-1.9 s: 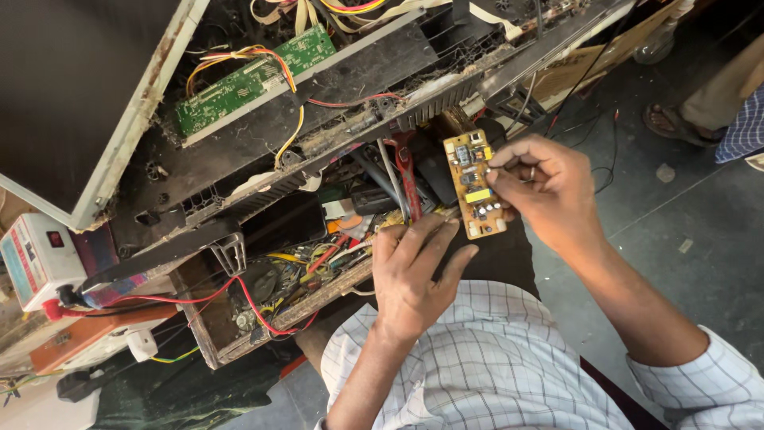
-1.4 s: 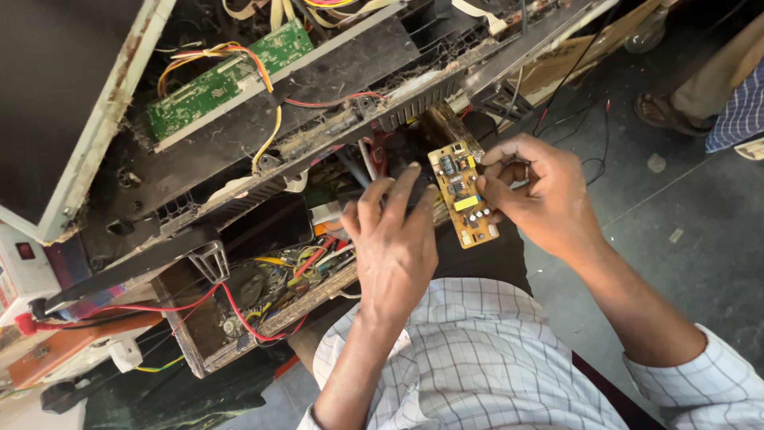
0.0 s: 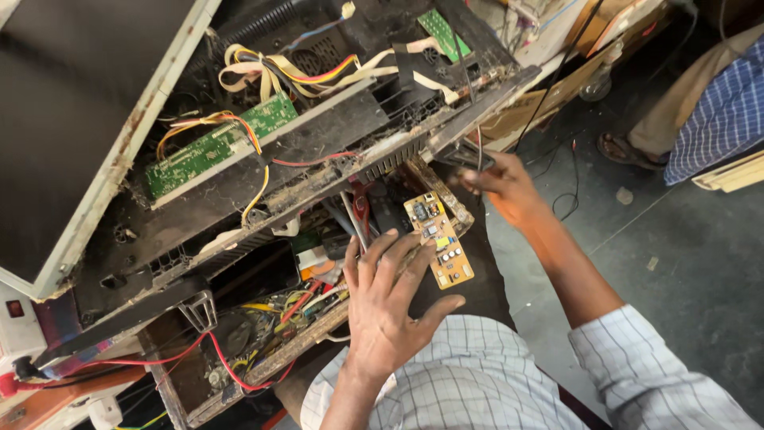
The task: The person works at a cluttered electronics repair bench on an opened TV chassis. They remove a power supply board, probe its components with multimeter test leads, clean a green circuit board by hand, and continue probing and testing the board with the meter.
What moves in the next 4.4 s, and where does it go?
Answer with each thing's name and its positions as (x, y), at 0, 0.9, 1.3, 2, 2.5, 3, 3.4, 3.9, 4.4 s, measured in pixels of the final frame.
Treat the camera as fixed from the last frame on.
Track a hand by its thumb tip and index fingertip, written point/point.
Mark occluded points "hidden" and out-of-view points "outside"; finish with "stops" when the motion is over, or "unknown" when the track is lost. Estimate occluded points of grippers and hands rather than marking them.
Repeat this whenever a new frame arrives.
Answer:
red multimeter probe with lead: hidden (518, 247) (619, 330) (592, 354) (575, 369) (630, 380) (556, 335) (599, 293) (633, 259)
grey-black multimeter probe with lead: hidden hidden (641, 355) (485, 370) (459, 352) (435, 335) (317, 382) (364, 355) (271, 364)
left hand: (456, 300)/(428, 247) (438, 296)/(409, 255) (583, 362)/(545, 260) (516, 310)/(541, 343) outside/(528, 311) (459, 359)/(449, 332) (347, 341)/(346, 337) (364, 355)/(374, 323) (260, 370)/(297, 326)
right hand: (472, 180)/(466, 169) (545, 236)/(546, 244) (709, 156)/(680, 217) (562, 353)/(538, 303) (536, 373)/(503, 341) (594, 401)/(507, 416) (518, 355)/(502, 331) outside (599, 252)/(602, 248)

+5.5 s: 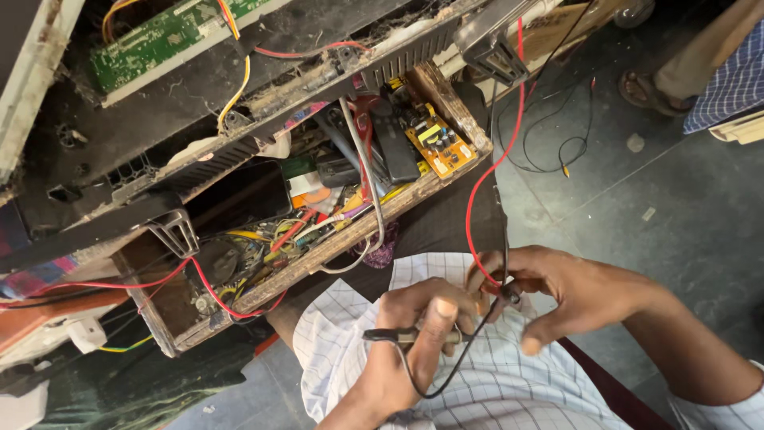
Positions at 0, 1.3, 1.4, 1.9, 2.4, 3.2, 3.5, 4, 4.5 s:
yellow power supply board with green underside: (441, 143) (440, 154) (442, 166) (446, 191) (447, 165) (458, 157) (449, 163) stops
red multimeter probe with lead: (499, 290) (578, 182) (540, 173) (497, 184) (511, 163) (514, 164) (514, 162) (571, 156) outside
grey-black multimeter probe with lead: (412, 336) (444, 273) (423, 285) (403, 276) (356, 244) (427, 232) (438, 252) stops
left hand: (450, 299)/(473, 314) (442, 219)/(456, 187) (432, 235)/(449, 204) (393, 251)/(429, 227) (404, 213)/(405, 175) (451, 204)/(451, 175) (459, 213)/(456, 191) stops
right hand: (520, 351)/(476, 300) (523, 164)/(513, 130) (504, 168)/(501, 127) (487, 190)/(466, 149) (480, 184)/(488, 131) (479, 179)/(487, 131) (477, 183)/(484, 133) (543, 150)/(540, 126) outside

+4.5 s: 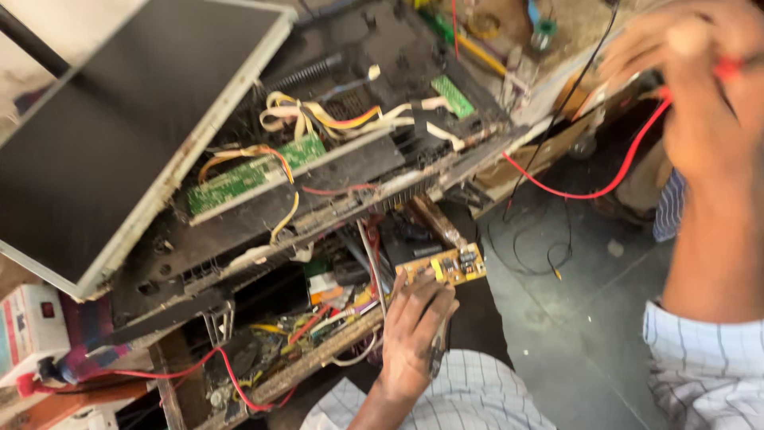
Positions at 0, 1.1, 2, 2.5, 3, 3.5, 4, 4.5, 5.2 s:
red multimeter probe with lead: (723, 68) outside outside (463, 35) (504, 151) (550, 283) (512, 288) (509, 287) (505, 286)
right hand: (666, 51)/(632, 50) outside outside unknown

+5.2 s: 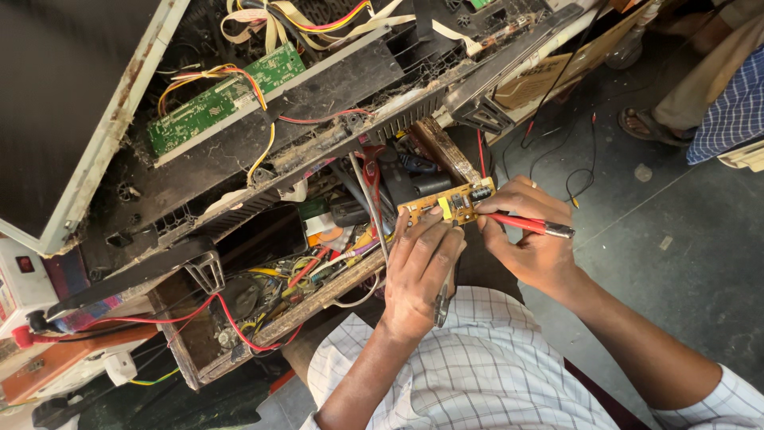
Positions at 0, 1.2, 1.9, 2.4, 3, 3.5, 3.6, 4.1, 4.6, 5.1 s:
red multimeter probe with lead: (523, 223) (518, 217) (528, 218) (523, 217) (521, 212) (547, 235) (544, 250) (492, 300) (487, 289) (495, 296)
grey-black multimeter probe with lead: (443, 299) (442, 289) (443, 296) (443, 293) (443, 287) (443, 286) (449, 290) (476, 315) (484, 302) (501, 287)
left hand: (459, 247)/(459, 231) (459, 244)/(459, 224) (459, 245)/(461, 227) (455, 252)/(459, 226) (460, 243)/(459, 223) (462, 238)/(459, 219) (464, 245)/(460, 225) (490, 289)/(479, 239) (476, 278)/(474, 258) (483, 281)/(480, 268)
right hand: (482, 216)/(481, 206) (483, 213)/(482, 201) (488, 212)/(485, 202) (487, 211)/(483, 199) (488, 209)/(485, 198) (494, 218)/(507, 204) (501, 232)/(509, 218) (497, 294)/(486, 271) (501, 285)/(491, 267) (528, 273)/(515, 253)

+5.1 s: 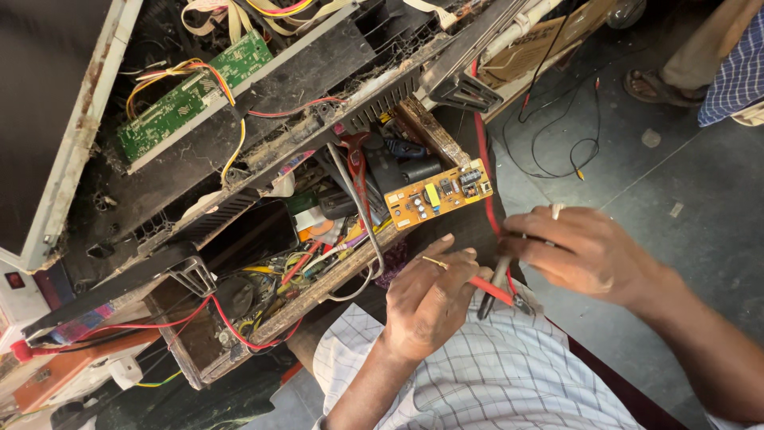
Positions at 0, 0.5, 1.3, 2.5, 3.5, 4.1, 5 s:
red multimeter probe with lead: (489, 289) (449, 312) (465, 325) (449, 284) (455, 282) (460, 285) (461, 279)
grey-black multimeter probe with lead: (498, 277) (531, 213) (537, 203) (533, 231) (532, 229) (528, 231) (528, 224)
left hand: (478, 273)/(472, 262) (491, 293)/(469, 249) (504, 304)/(502, 277) (455, 246)/(456, 222) (452, 250)/(456, 219) stops
right hand: (526, 261)/(510, 241) (555, 199)/(538, 187) (564, 197)/(549, 181) (493, 214)/(493, 190) (476, 220)/(477, 196) (472, 222)/(473, 199) (476, 217)/(474, 196)

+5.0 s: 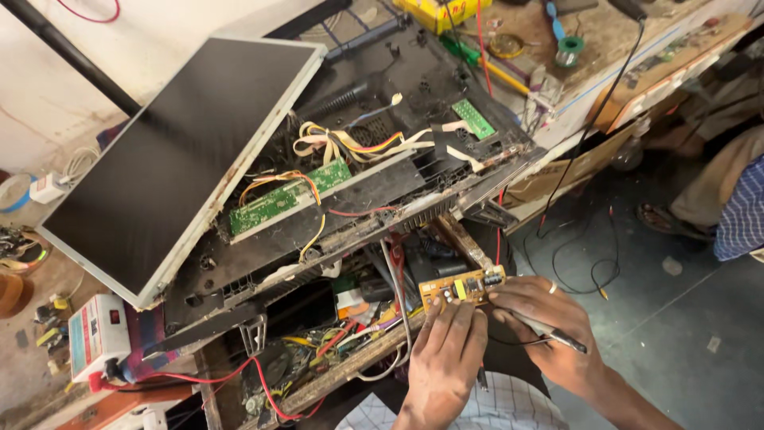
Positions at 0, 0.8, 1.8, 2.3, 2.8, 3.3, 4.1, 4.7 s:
yellow power supply board with green underside: (463, 288) (464, 289) (464, 287) (464, 289) (464, 291) (470, 294) (478, 285) (480, 282)
red multimeter probe with lead: (482, 375) hidden (482, 374) (457, 369) (427, 371) (436, 361) (438, 346) (439, 313)
grey-black multimeter probe with lead: (543, 328) (546, 329) (546, 327) (529, 304) (529, 299) (544, 302) (553, 276) (541, 280)
left hand: (477, 343)/(479, 312) (477, 341)/(480, 313) (478, 341)/(481, 309) (466, 342)/(468, 316) (443, 327)/(439, 321) (455, 321)/(439, 308) (451, 325)/(437, 296) (441, 332)/(441, 282)
right hand: (496, 317)/(495, 297) (499, 315)/(498, 299) (500, 314)/(497, 296) (503, 310)/(502, 274) (501, 310)/(501, 278) (511, 304)/(513, 279) (516, 267)/(511, 255) (513, 276)/(511, 257)

